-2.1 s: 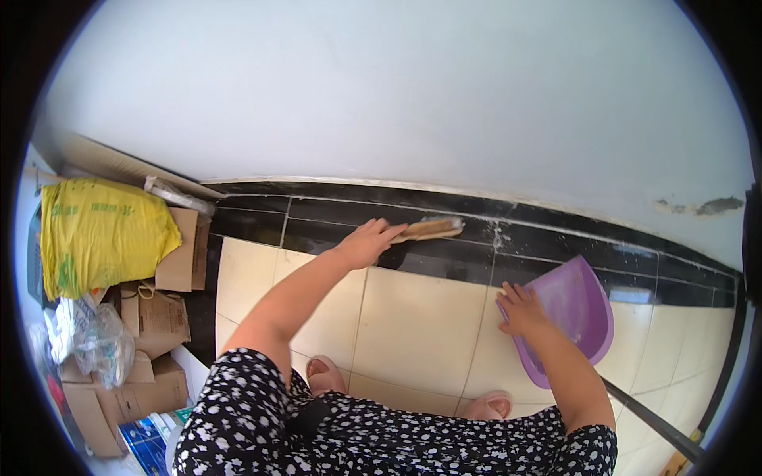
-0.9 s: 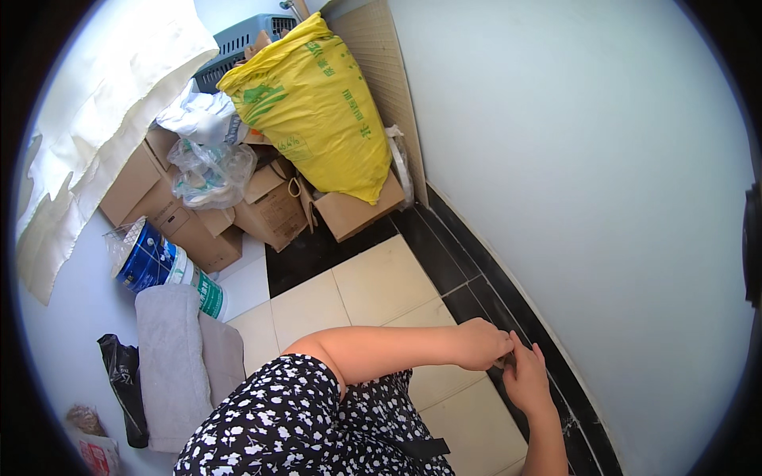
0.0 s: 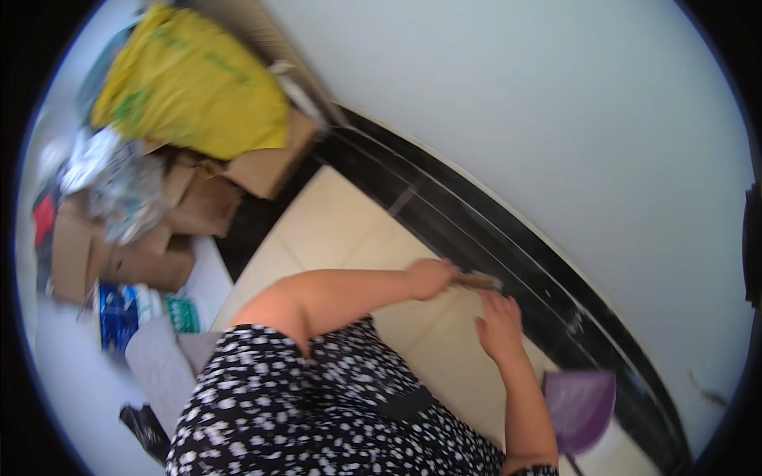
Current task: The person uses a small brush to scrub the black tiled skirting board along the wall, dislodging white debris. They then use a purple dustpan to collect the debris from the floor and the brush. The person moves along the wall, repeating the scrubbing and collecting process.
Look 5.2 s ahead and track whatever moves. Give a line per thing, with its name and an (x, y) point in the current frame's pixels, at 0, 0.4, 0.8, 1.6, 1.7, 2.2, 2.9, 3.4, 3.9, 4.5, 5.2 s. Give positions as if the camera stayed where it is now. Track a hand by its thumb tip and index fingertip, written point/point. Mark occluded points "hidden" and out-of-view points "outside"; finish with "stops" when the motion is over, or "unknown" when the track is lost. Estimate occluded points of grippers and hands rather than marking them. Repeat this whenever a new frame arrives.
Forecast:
wooden scrub brush: (474, 281) (501, 290) (504, 307) (548, 339) (522, 335) (496, 267) (437, 335) (124, 87) hidden hidden (56, 169)
left hand: (445, 288)/(456, 274) (467, 289)/(481, 271) (477, 286)/(497, 278) (495, 374)/(523, 339) (489, 379)/(519, 338) (444, 222)/(459, 226) (346, 297)/(348, 297) unknown
right hand: (481, 320)/(487, 294) (477, 337)/(483, 318) (518, 390)/(523, 377) (522, 346)/(505, 338) (505, 346)/(490, 340) (488, 320)/(483, 313) (425, 462)/(417, 440) unknown

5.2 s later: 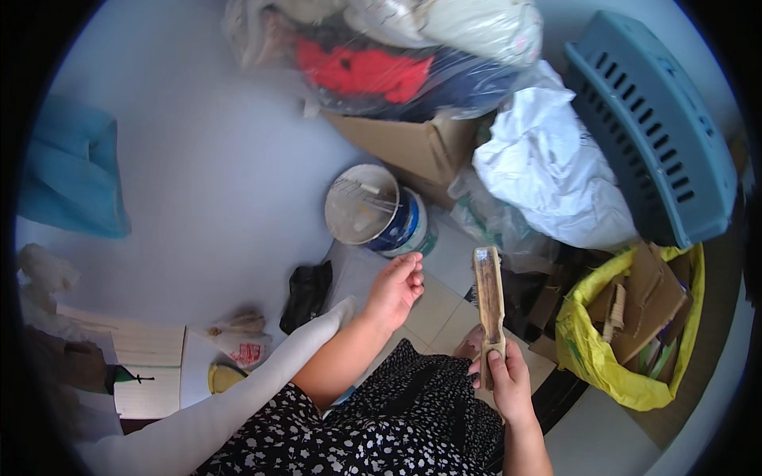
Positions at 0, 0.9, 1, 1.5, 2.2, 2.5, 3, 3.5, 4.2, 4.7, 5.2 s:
wooden scrub brush: (491, 312) (470, 405) (507, 411) (571, 436) outside outside outside outside outside outside outside
left hand: (413, 259)/(416, 258) (395, 371)/(397, 369) (436, 391)/(442, 388) (555, 458)/(556, 459) outside outside outside outside outside outside outside
right hand: (495, 349)/(487, 345) (471, 435)/(466, 426) (497, 443)/(495, 431) (530, 468)/(538, 458) outside outside outside outside outside outside outside

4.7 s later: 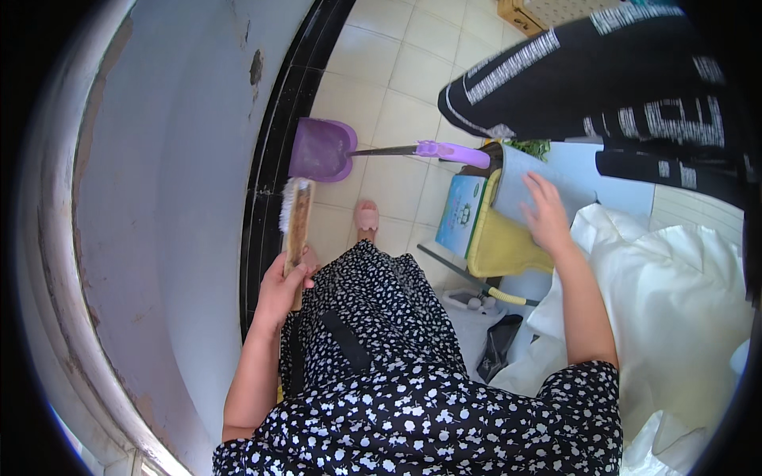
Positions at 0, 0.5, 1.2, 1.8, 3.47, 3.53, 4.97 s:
wooden scrub brush: (296, 236) (272, 251) (276, 246) (285, 188) (380, 89) (378, 91) (302, 185)
purple long-handled dustpan: (323, 151) (323, 151) (325, 150) (336, 112) (361, 53) (361, 52) (352, 37)
left hand: (307, 264)/(309, 255) (284, 281)/(287, 272) (296, 277)/(296, 273) (290, 213)/(293, 223) (397, 78)/(391, 84) (396, 78)/(390, 85) (310, 171)/(307, 178)
right hand: (525, 207)/(526, 177) (405, 157)/(410, 130) (366, 110)/(366, 92) (428, 21)/(424, 13) outside outside outside

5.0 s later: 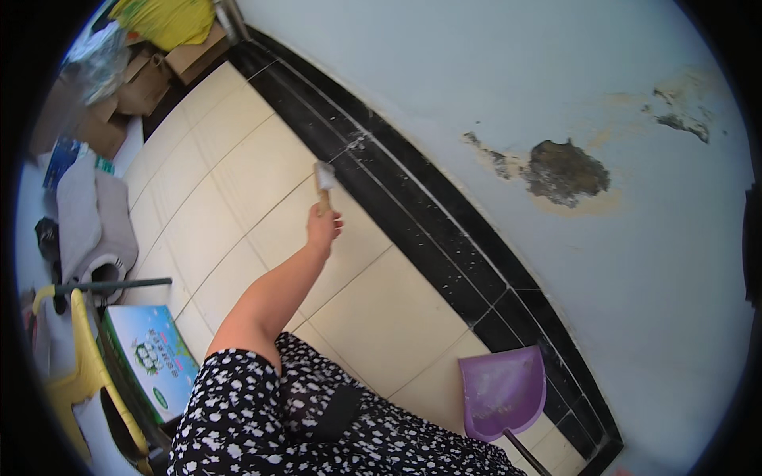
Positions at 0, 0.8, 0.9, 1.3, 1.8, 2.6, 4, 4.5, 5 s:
wooden scrub brush: (324, 190) (336, 163) (326, 151) (319, 128) (366, 169) (366, 194) (428, 259) (430, 256) (406, 239)
left hand: (333, 213)/(329, 204) (336, 185)/(328, 176) (328, 173)/(318, 163) (320, 148)/(311, 136) (349, 194)/(351, 171) (350, 222)/(353, 199) (404, 279)/(410, 253) (400, 273)/(407, 249) (387, 262)/(389, 238)
right hand: outside/(614, 474) (482, 107)/(461, 79) (482, 99)/(459, 70) (485, 102)/(463, 73) (485, 102)/(459, 72) (487, 103)/(464, 74) (444, 310)/(467, 289) (446, 322)/(466, 299) (446, 322)/(464, 298)

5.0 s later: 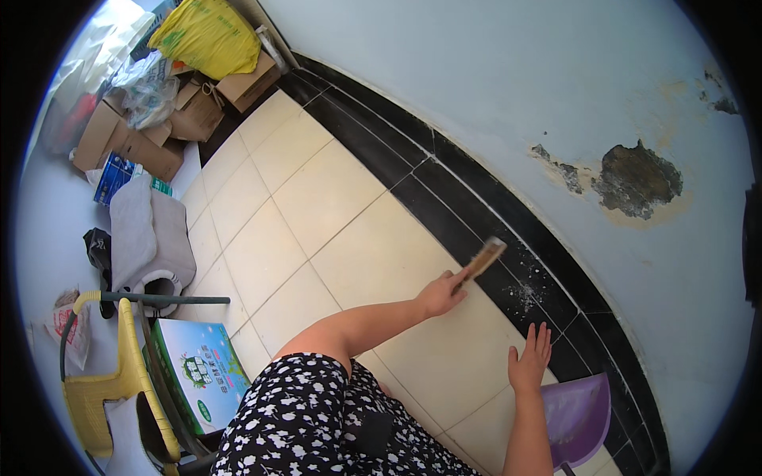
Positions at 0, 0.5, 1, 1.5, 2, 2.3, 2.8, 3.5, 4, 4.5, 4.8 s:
wooden scrub brush: (479, 263) (501, 253) (504, 260) (457, 249) (489, 263) (527, 316) (518, 325) (539, 340) (529, 336) (485, 289) (549, 356)
purple long-handled dustpan: (575, 419) (575, 419) (575, 419) (575, 419) (575, 419) (575, 419) (559, 423) (559, 454) outside stops
left hand: (459, 287)/(461, 262) (500, 286)/(489, 257) (501, 291)/(493, 264) (464, 281)/(458, 251) (482, 296)/(483, 268) (510, 346)/(511, 314) (503, 358)/(504, 328) (522, 371)/(524, 341) (510, 365)/(515, 337) (482, 328)/(479, 299) (523, 383)/(534, 354)
right hand: (516, 351)/(537, 326) (530, 351)/(552, 331) (539, 351)/(562, 332) (549, 356)/(572, 339) (553, 356)/(575, 340) (536, 349)/(553, 335) (596, 403)/(607, 378) (594, 457)/(613, 431) outside/(597, 472) outside/(594, 468) (578, 470)/(597, 461)

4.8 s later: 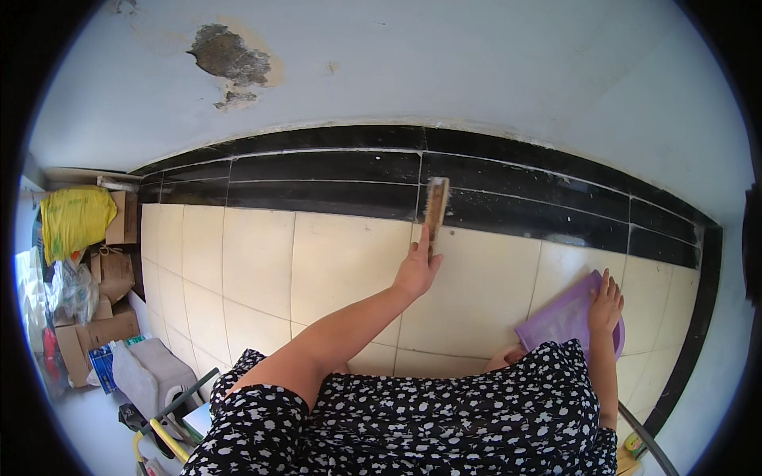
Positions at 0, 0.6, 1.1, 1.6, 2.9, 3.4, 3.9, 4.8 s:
wooden scrub brush: (435, 214) (419, 191) (289, 199) (264, 198) (423, 189) (417, 195) (510, 196) (479, 221)
left hand: (432, 256)/(416, 224) (409, 230)/(397, 197) (313, 225)/(289, 210) (290, 211)/(267, 201) (434, 232)/(410, 204) (419, 252)/(399, 215) (399, 235)/(388, 209) (386, 232)/(377, 210)
right hand: (596, 292)/(608, 269) (545, 254)/(543, 221) (460, 276)/(443, 231) (462, 275)/(445, 230) (457, 269)/(445, 228) (429, 209)/(430, 208) (512, 209)/(515, 214) (497, 252)/(502, 221)

